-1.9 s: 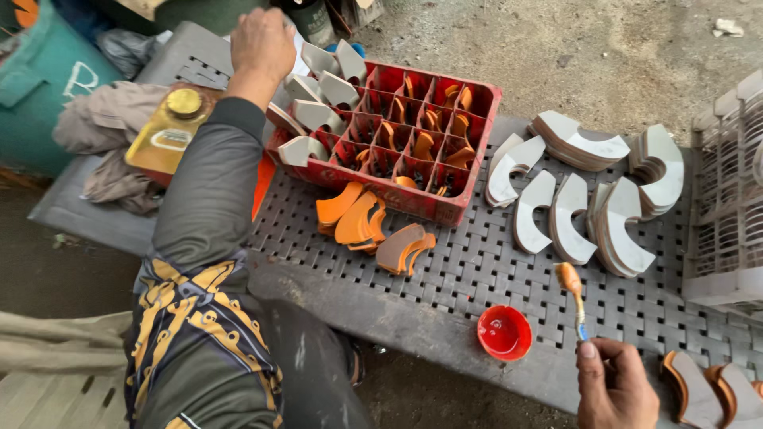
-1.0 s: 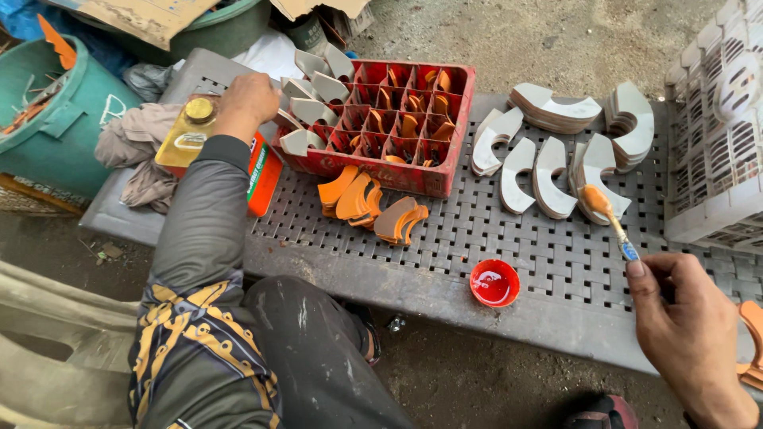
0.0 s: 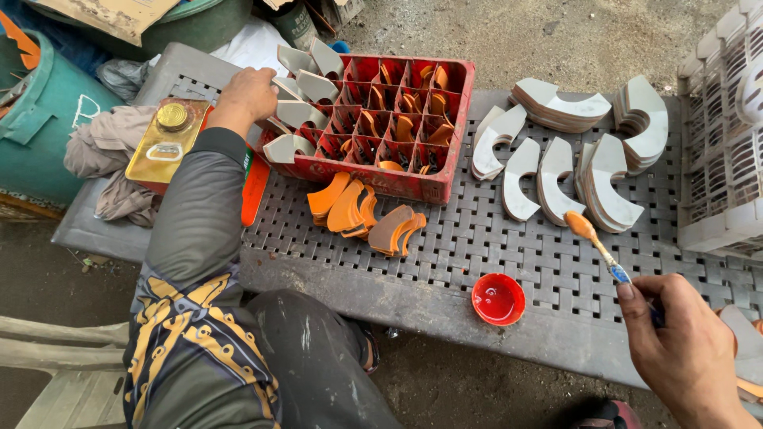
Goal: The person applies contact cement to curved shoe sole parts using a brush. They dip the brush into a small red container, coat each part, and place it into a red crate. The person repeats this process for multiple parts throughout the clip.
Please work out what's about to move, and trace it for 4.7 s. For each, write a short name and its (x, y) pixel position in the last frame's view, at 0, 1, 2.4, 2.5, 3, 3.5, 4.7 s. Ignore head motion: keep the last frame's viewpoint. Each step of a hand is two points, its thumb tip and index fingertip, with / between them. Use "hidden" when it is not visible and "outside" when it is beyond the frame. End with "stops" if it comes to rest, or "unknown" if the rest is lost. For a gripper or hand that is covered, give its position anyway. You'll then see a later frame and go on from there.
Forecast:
glue-coated toothbrush with blue and white handle: (606, 255) (604, 261) (639, 310) (641, 318) (603, 301) (597, 288) (563, 209)
left hand: (274, 89)/(272, 74) (284, 82)/(273, 81) (489, 320)/(465, 313) (475, 303)/(452, 299) (341, 124)/(339, 125) (344, 130)/(335, 139) (404, 146)/(403, 146)
right hand: (623, 291)/(640, 291) (620, 296)/(636, 294) (664, 350)/(643, 344) (654, 356)/(637, 345) (607, 337)/(593, 334) (598, 320)/(588, 316) (568, 244)/(563, 244)

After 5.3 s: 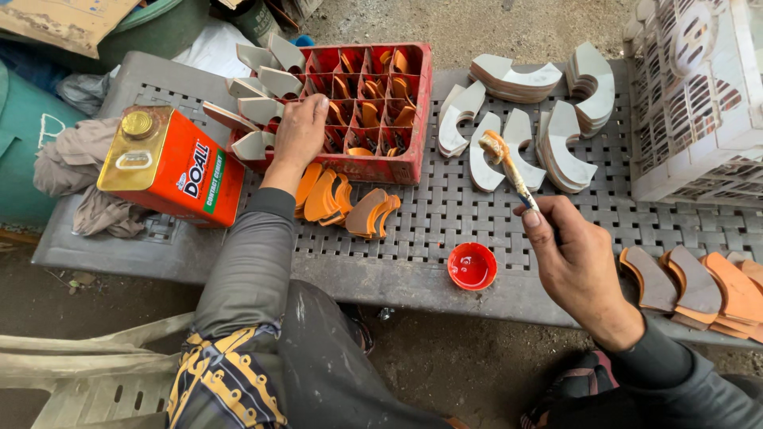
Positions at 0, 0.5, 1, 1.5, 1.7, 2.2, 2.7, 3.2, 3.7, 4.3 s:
glue-coated toothbrush with blue and white handle: (517, 181) (520, 181) (524, 183) (525, 180) (522, 182) (523, 180) (525, 179) (524, 181) (525, 180) (537, 191)
left hand: (325, 102)/(322, 97) (356, 110)/(355, 101) (388, 118)/(385, 101) (390, 103)/(385, 81) (394, 94)/(387, 73) (361, 86)/(353, 70) (332, 75)/(323, 65) (326, 80)/(317, 73) (349, 72)/(343, 58) (395, 98)/(390, 76)
right hand: (527, 215)/(525, 213) (529, 216)/(528, 213) (533, 217)/(530, 216) (534, 213)/(530, 212) (531, 214)/(527, 212) (532, 216)/(529, 213) (536, 216)/(532, 213) (533, 217)/(529, 214) (534, 216)/(531, 212) (545, 225)/(540, 222)

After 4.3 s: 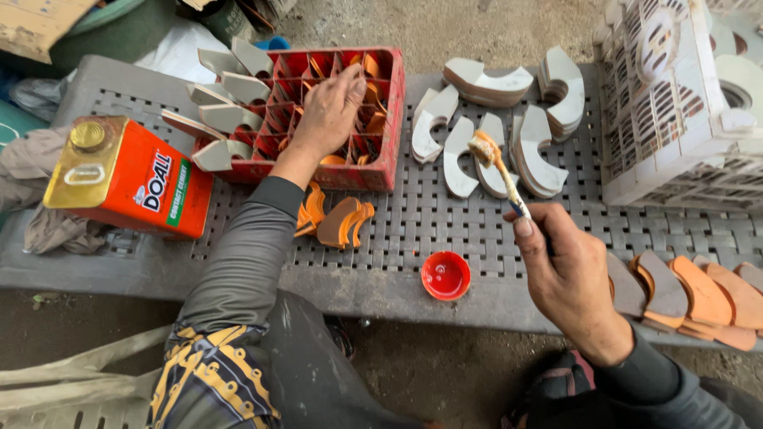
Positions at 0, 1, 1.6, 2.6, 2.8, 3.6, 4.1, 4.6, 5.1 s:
glue-coated toothbrush with blue and white handle: (509, 184) (564, 259) (572, 264) (476, 288) (480, 289) (479, 288) (492, 281) (508, 283) (497, 291)
curved pale grey shoe sole part: (452, 156) (452, 156) (456, 135) (270, 180) (257, 208) (356, 217) (349, 215) (356, 225) (365, 235)
left hand: (364, 86)/(359, 63) (306, 169)/(308, 155) (461, 147)/(443, 153) (231, 165)/(286, 161) (226, 175)/(262, 177) (355, 222)/(361, 197) (350, 215)/(352, 191) (357, 219)/(352, 184) (364, 242)/(355, 209)
right hand: (518, 218)/(514, 215) (572, 294)/(567, 293) (582, 298)/(580, 292) (502, 313)/(504, 293) (498, 308)/(515, 302) (501, 288)/(513, 292) (523, 298)/(527, 296) (523, 305)/(535, 291) (525, 307)/(526, 303)

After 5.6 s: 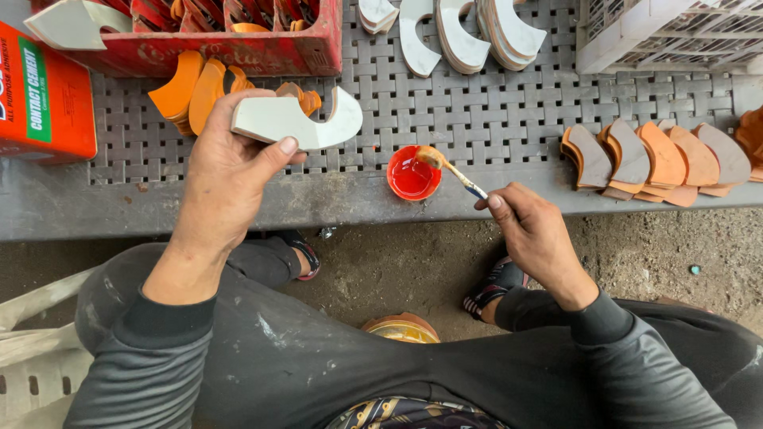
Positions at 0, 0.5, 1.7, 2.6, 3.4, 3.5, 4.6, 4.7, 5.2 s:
glue-coated toothbrush with blue and white handle: (460, 178) (462, 185) (461, 173) (463, 178) (448, 185) (463, 172) (467, 144) (473, 147) (443, 153)
curved pale grey shoe sole part: (305, 127) (299, 106) (294, 98) (318, 104) (332, 111) (335, 108) (341, 93) (351, 98) (386, 116)
left hand: (291, 141)/(275, 98) (250, 113)/(252, 77) (231, 98)/(239, 70) (251, 109)/(275, 97) (266, 112)/(289, 100) (268, 110)/(291, 99) (271, 106)/(297, 90) (281, 110)/(307, 94) (313, 123)/(343, 108)
right hand: (488, 199)/(483, 203) (488, 204)/(495, 201) (488, 190)/(486, 197) (485, 201)/(491, 198) (486, 194)/(479, 199) (484, 196)/(491, 182) (508, 167)/(495, 163) (498, 172)/(496, 170) (472, 179)/(465, 185)

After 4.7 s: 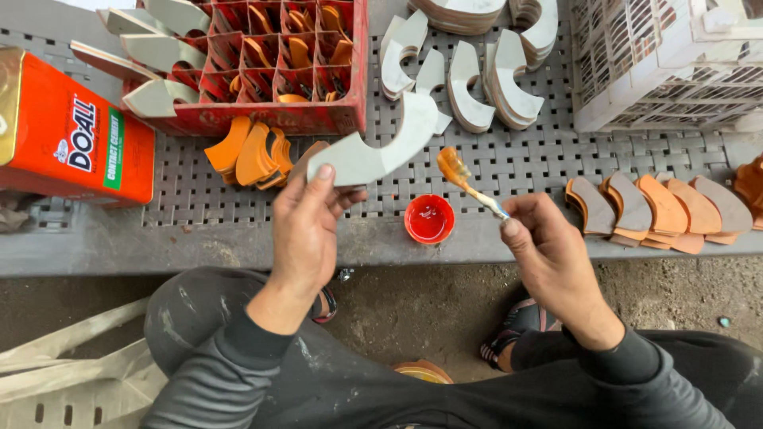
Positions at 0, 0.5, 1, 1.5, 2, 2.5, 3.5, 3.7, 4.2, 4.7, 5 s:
glue-coated toothbrush with blue and white handle: (483, 199) (457, 204) (458, 202) (451, 209) (455, 216) (496, 183) (478, 202) (456, 216) (507, 181) (486, 197) (507, 182)
curved pale grey shoe sole part: (379, 160) (409, 175) (413, 183) (415, 184) (416, 187) (420, 188) (420, 188) (420, 189) (422, 195) stops
left hand: (322, 171)/(342, 157) (349, 181)/(372, 168) (354, 185)/(379, 174) (358, 186)/(382, 175) (359, 187)/(382, 176) (357, 191)/(381, 180) (358, 187)/(383, 178) (360, 189)/(383, 180) (363, 191)/(388, 182) stops
right hand: (506, 220)/(504, 218) (483, 226)/(478, 232) (481, 224)/(484, 228) (475, 227)/(478, 231) (485, 228)/(486, 231) (510, 206)/(510, 214) (494, 226)/(495, 231) (480, 233)/(485, 236) (520, 201)/(524, 209) (509, 211)/(516, 215) (525, 196)/(533, 204)

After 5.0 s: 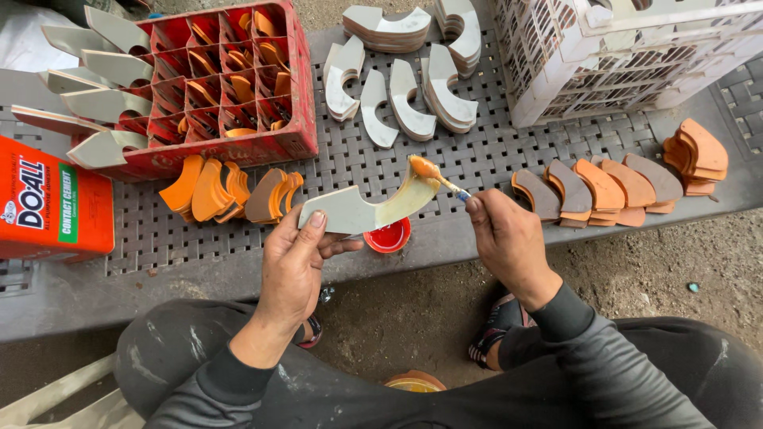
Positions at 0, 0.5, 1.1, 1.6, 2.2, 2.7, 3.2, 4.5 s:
glue-coated toothbrush with blue and white handle: (452, 187) (418, 226) (408, 232) (418, 203) (417, 205) (437, 208) (470, 176) (445, 188)
curved pale grey shoe sole part: (373, 213) (366, 207) (366, 202) (367, 193) (368, 197) (364, 197) (372, 200) (366, 209)
right hand: (470, 198)/(480, 204) (444, 237)/(452, 239) (432, 245)/(435, 250) (438, 220)/(440, 229) (438, 221)/(440, 229) (452, 221)/(454, 232) (488, 192)/(489, 204) (460, 204)/(457, 221)

